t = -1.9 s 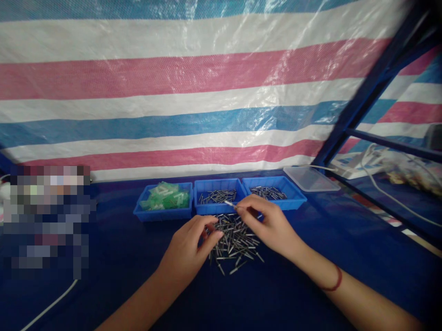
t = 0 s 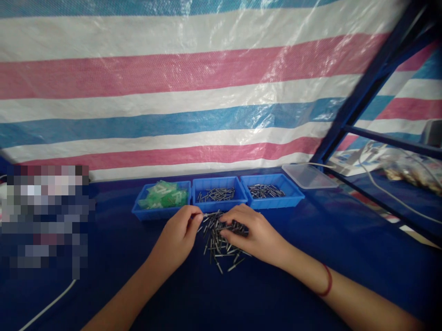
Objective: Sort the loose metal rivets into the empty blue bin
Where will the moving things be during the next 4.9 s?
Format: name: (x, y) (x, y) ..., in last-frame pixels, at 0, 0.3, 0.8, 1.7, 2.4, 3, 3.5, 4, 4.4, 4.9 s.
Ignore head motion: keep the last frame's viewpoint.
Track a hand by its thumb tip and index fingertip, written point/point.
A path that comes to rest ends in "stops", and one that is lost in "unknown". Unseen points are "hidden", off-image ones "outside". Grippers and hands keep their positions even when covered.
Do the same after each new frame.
metal rivet: (207, 215) (217, 222) (222, 225) hidden hidden hidden hidden hidden hidden hidden
left hand: (201, 217)/(204, 221) (212, 226)/(214, 230) (219, 233)/(222, 237) (222, 250)/(221, 233) (217, 239)/(218, 237) (221, 239)/(221, 239) (214, 232)/(214, 226) (210, 235)/(211, 230) (205, 231)/(209, 225) (204, 229)/(206, 235)
right hand: (224, 232)/(220, 226) (225, 224)/(222, 225) (226, 225)/(227, 230) (266, 186)/(265, 189) (225, 231)/(222, 229) (221, 232)/(219, 234) (228, 225)/(223, 229) (264, 186)/(265, 185) (239, 209)/(237, 212) (234, 218)/(232, 222)

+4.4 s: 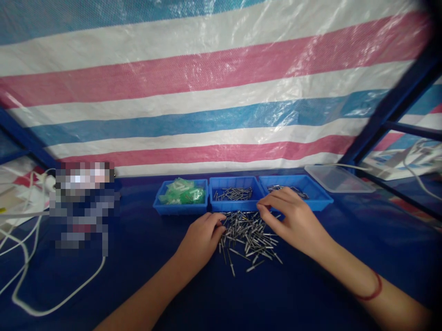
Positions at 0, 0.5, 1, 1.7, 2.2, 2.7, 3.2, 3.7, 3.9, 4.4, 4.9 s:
metal rivet: hidden hidden hidden hidden hidden hidden hidden hidden (222, 230) (236, 225) (240, 226)
left hand: (223, 228)/(228, 222) (223, 226)/(224, 232) (234, 230)/(238, 231) (242, 230)/(245, 230) (245, 234)/(248, 236) (236, 229)/(236, 222) (210, 229)/(216, 222) (218, 227)/(219, 233) (219, 228)/(219, 232) (229, 225)/(232, 229) (235, 231)/(236, 231)
right hand: (260, 208)/(258, 211) (254, 217)/(252, 221) (248, 221)/(244, 220) (248, 230)/(240, 222) (245, 227)/(243, 231) (248, 223)/(244, 227) (284, 186)/(284, 185) (260, 209)/(257, 210) (254, 218)/(250, 221) (244, 228)/(242, 227) (246, 228)/(243, 231)

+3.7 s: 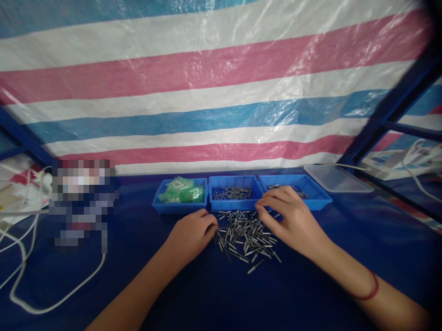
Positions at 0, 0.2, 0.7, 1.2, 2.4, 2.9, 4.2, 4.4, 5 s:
metal rivet: hidden (221, 229) (235, 224) (239, 225) hidden hidden hidden hidden hidden
left hand: (217, 226)/(218, 232) (218, 227)/(218, 231) (228, 224)/(231, 228) (234, 230)/(235, 230) (234, 243)/(231, 234) (226, 231)/(226, 235) (232, 225)/(234, 226) (233, 227)/(234, 224) (238, 240)/(235, 233)
right hand: (260, 209)/(256, 210) (253, 217)/(249, 220) (243, 227)/(241, 226) (245, 227)/(242, 230) (268, 196)/(266, 197) (248, 222)/(244, 224) (243, 225)/(240, 227) (245, 223)/(241, 226) (270, 193)/(269, 191)

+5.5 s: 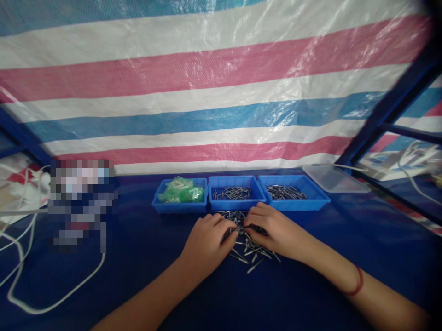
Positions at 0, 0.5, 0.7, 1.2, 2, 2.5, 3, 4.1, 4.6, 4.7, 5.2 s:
metal rivet: (238, 230) (241, 228) (243, 226) (243, 222) (267, 183) hidden hidden hidden hidden hidden hidden
metal rivet: hidden hidden hidden hidden hidden hidden hidden (239, 223) (238, 220) (236, 221) (272, 182)
left hand: (236, 233)/(237, 231) (242, 234)/(240, 245) (242, 233)/(240, 245) (238, 229)/(240, 232) (238, 236)/(240, 232) (238, 244)/(239, 246) (230, 231)/(232, 236) (237, 228)/(241, 230) (231, 224)/(235, 224) (230, 224)/(233, 223) (237, 246)/(237, 233)
right hand: (249, 228)/(246, 233) (242, 228)/(238, 232) (244, 223)/(241, 227) (246, 221)/(243, 225) (272, 192)/(270, 195) (263, 201)/(260, 201) (252, 218)/(251, 223) (246, 223)/(244, 224) (247, 222)/(244, 224) (246, 223)/(243, 225) (280, 188)/(278, 187)

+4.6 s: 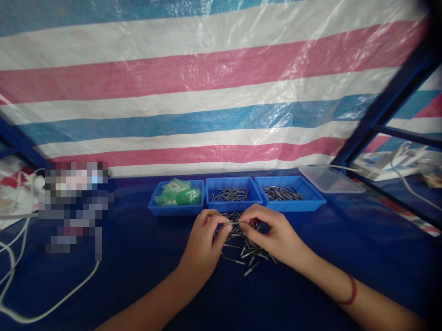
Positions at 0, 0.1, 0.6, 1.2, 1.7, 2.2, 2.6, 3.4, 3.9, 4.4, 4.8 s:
metal rivet: (234, 222) (232, 223) (269, 184) hidden hidden hidden hidden hidden hidden hidden hidden
metal rivet: hidden hidden hidden hidden (231, 226) (234, 228) (234, 226) (232, 224) (280, 176) hidden hidden
left hand: (228, 227)/(231, 226) (227, 226)/(230, 225) (234, 249)/(233, 235) (231, 246)/(227, 242) (228, 229)/(229, 233) (231, 231)/(233, 234) (232, 232)/(234, 234) (230, 228)/(232, 228) (228, 240)/(230, 240) (230, 231)/(233, 231) (233, 230)/(233, 229)
right hand: (243, 224)/(240, 226) (242, 225)/(239, 228) (276, 189)/(275, 189) (249, 217)/(247, 220) (245, 230)/(236, 228) (238, 227)/(235, 230) (239, 226)/(236, 228) (241, 227)/(238, 230) (286, 182)/(284, 183) (241, 235)/(239, 241) (238, 236)/(236, 243)

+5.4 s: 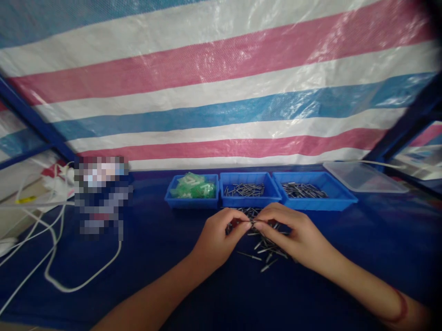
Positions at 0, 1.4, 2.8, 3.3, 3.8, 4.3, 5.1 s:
metal rivet: hidden hidden (250, 229) (249, 230) (250, 231) (249, 229) (287, 180)
left hand: (249, 226)/(250, 225) (251, 239)/(250, 240) (253, 236)/(252, 239) (252, 234)/(250, 242) (252, 235)/(250, 241) (252, 236)/(250, 238) (257, 244)/(256, 227)
right hand: (258, 226)/(255, 229) (259, 240)/(256, 238) (255, 229)/(254, 232) (254, 231)/(253, 235) (255, 230)/(252, 236) (255, 228)/(254, 232) (294, 188)/(292, 189)

